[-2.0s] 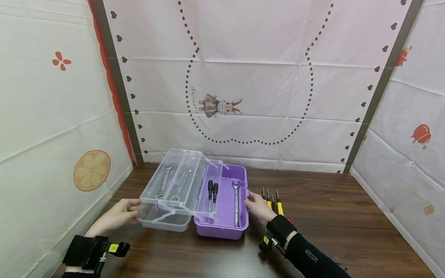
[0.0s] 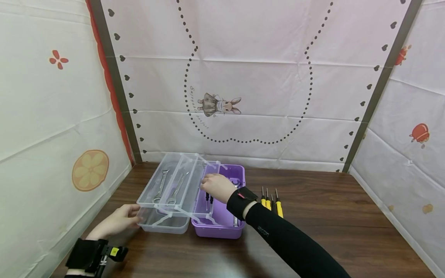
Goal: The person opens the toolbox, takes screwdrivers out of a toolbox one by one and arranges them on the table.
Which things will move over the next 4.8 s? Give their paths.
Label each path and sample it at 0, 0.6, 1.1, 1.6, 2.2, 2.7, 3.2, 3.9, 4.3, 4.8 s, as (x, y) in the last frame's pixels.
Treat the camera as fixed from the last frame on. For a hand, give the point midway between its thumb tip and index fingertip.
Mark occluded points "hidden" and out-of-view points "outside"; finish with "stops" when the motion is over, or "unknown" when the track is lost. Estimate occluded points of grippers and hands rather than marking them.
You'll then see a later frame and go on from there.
small black screwdriver: (207, 195) (203, 198) (203, 196) (209, 189) (234, 179) (257, 180) (282, 197) (286, 209) stops
left hand: (133, 212) (135, 212) (132, 200) (138, 191) stops
right hand: (197, 188) (197, 189) (196, 190) (205, 183) (226, 182) (248, 184) (272, 198) (277, 209) stops

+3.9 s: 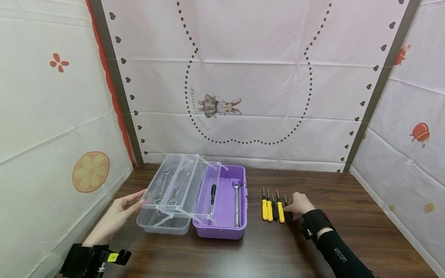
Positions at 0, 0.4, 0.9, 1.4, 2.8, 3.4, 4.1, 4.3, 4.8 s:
right hand: (278, 209) (278, 208) (276, 207) (276, 206) (265, 187) (242, 186) (207, 188) (203, 189) (199, 190)

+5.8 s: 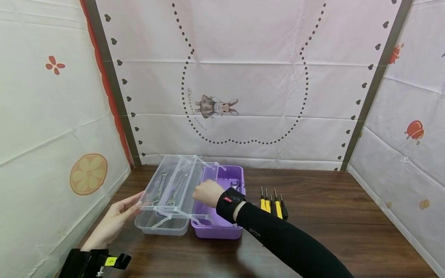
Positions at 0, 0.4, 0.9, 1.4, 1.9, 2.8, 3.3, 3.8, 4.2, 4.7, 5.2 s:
small black screwdriver: hidden hidden (209, 191) (234, 187) (257, 190) (288, 199) (291, 205) stops
right hand: (195, 194) (194, 193) (206, 187) (229, 188) (248, 193) (279, 199) (281, 205) (279, 206) (279, 202) (264, 191) (243, 190)

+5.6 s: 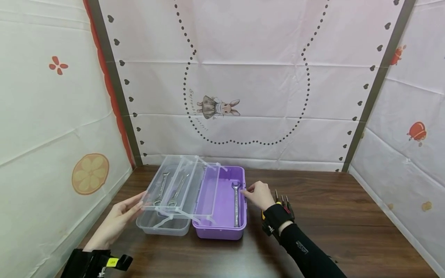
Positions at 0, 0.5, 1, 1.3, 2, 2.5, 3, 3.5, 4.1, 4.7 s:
left hand: (137, 196) (136, 196) (137, 218) (141, 220) (139, 215) (140, 198) (149, 185) (174, 183) (205, 189) (224, 203)

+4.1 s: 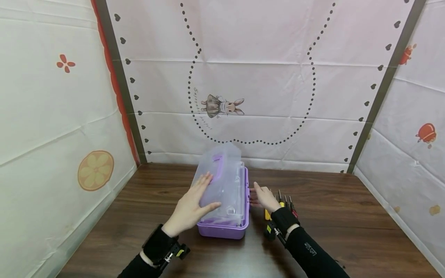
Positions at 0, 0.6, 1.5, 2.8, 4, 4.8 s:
left hand: (208, 188) (227, 202) (227, 202) (227, 202) (226, 202) (213, 206)
right hand: (243, 186) (242, 185) (247, 181) (240, 188) (239, 187) (255, 193)

